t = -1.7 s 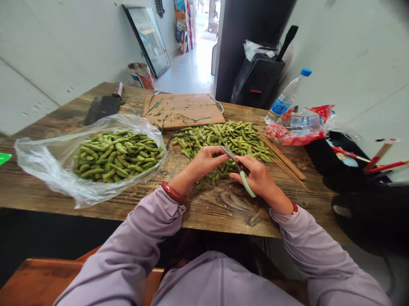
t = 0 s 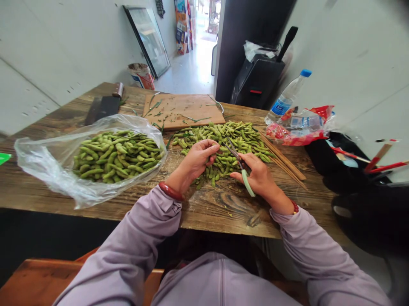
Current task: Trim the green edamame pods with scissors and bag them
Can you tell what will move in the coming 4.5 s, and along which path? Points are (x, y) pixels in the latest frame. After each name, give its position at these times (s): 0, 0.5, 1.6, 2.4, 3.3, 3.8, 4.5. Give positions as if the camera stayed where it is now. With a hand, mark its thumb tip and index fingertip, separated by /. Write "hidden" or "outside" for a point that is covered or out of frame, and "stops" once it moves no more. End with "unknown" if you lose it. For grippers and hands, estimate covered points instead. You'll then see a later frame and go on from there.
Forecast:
handful of green edamame pods: (216, 150) (218, 154) (207, 150) hidden hidden hidden hidden
left hand: (224, 148)/(218, 148) (229, 152)/(222, 153) (216, 141)/(208, 146) (168, 135)/(168, 136) (197, 154)/(200, 151) (190, 177)/(193, 165) (191, 139)/(190, 133)
right hand: (230, 174)/(233, 156) (229, 175)/(233, 156) (234, 166)/(236, 155) stops

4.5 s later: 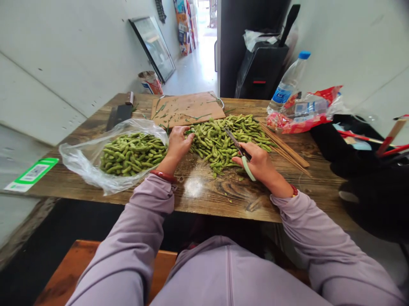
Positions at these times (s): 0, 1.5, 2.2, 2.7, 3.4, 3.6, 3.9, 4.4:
left hand: (192, 135)/(191, 130) (195, 126)/(198, 125) (185, 132)/(186, 122) (208, 142)/(212, 137) (212, 141)/(213, 137) (207, 138)/(209, 133) (214, 142)/(212, 146) (210, 136)/(208, 140)

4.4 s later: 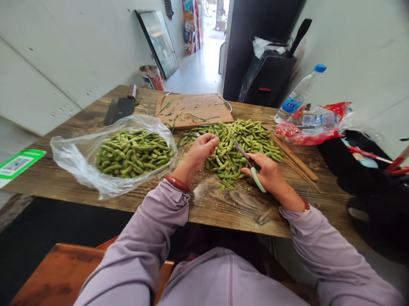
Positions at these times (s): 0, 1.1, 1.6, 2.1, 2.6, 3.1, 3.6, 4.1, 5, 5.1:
handful of green edamame pods: (214, 143) (219, 140) (219, 146) (220, 142) (225, 149) (229, 151) (214, 142) (214, 151) (207, 143) (207, 141)
left hand: (222, 141)/(218, 144) (221, 139)/(223, 144) (224, 147)/(222, 149) (223, 142)/(220, 146) (236, 149)/(229, 151) (240, 155)/(236, 154) (219, 142)/(218, 143) (216, 154)/(220, 153) (213, 145)/(214, 137) (215, 141)/(213, 141)

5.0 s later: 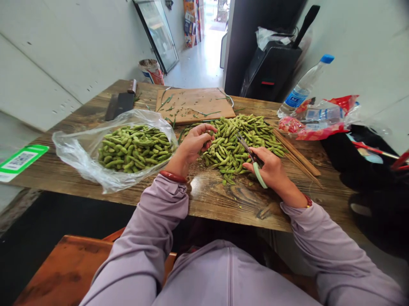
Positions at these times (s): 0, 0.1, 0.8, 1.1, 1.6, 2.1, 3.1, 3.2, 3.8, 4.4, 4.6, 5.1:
handful of green edamame pods: (208, 138) (208, 136) (218, 147) (214, 137) (217, 141) (222, 148) (229, 147) (228, 147) (229, 147) (227, 147) (226, 144) (223, 144)
left hand: (214, 140)/(215, 132) (217, 136)/(214, 136) (220, 149)/(221, 150) (221, 138)/(218, 138) (221, 142)/(222, 145) (224, 152)/(223, 153) (236, 152)/(237, 152) (239, 152)/(239, 152) (241, 151)/(238, 153) (238, 152)/(234, 153) (234, 147)/(229, 147) (234, 144)/(227, 143)
right hand: (243, 164)/(245, 151) (244, 165)/(245, 151) (243, 165)/(244, 152) (243, 165)/(244, 151) (243, 165)/(244, 152) (242, 166)/(243, 153) (241, 169)/(242, 152) (240, 170)/(241, 153) (240, 170)/(241, 157) (241, 169)/(240, 157) (242, 166)/(242, 152) (239, 168)/(242, 152)

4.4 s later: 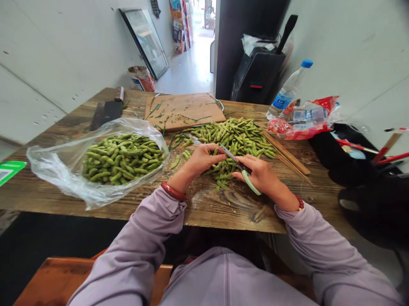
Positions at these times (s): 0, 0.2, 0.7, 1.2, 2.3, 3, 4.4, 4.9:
scissors with pale green handles: (241, 167) (242, 165) (241, 166) (241, 166) (240, 167) (241, 167) (239, 162) (246, 156)
handful of green edamame pods: (219, 152) (217, 150) (214, 150) (221, 156) (223, 157) (226, 158) (156, 137) hidden
left hand: (229, 157)/(226, 158) (225, 152)/(220, 153) (224, 150)/(218, 148) (234, 160)/(233, 157) (236, 160)/(234, 162) (237, 162)/(237, 163) (166, 136)/(162, 137) (188, 158)/(186, 157)
right hand: (234, 174)/(232, 162) (235, 171)/(234, 157) (231, 173)/(234, 157) (232, 172)/(235, 156) (231, 173)/(234, 160) (230, 173)/(234, 158) (234, 167)/(237, 156) (239, 159)/(243, 148)

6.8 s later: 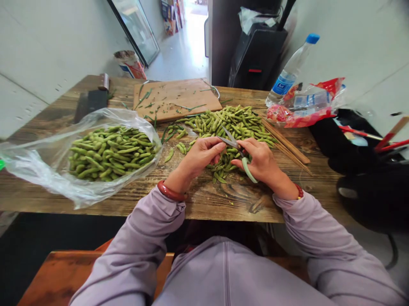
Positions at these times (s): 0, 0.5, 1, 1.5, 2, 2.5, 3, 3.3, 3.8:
left hand: (229, 146)/(227, 153) (234, 149)/(227, 150) (233, 150)/(234, 150) (235, 152)/(234, 153) (232, 153)/(234, 153) (230, 148)/(227, 148) (225, 143)/(219, 142) (231, 148)/(224, 148) (227, 143)/(220, 145)

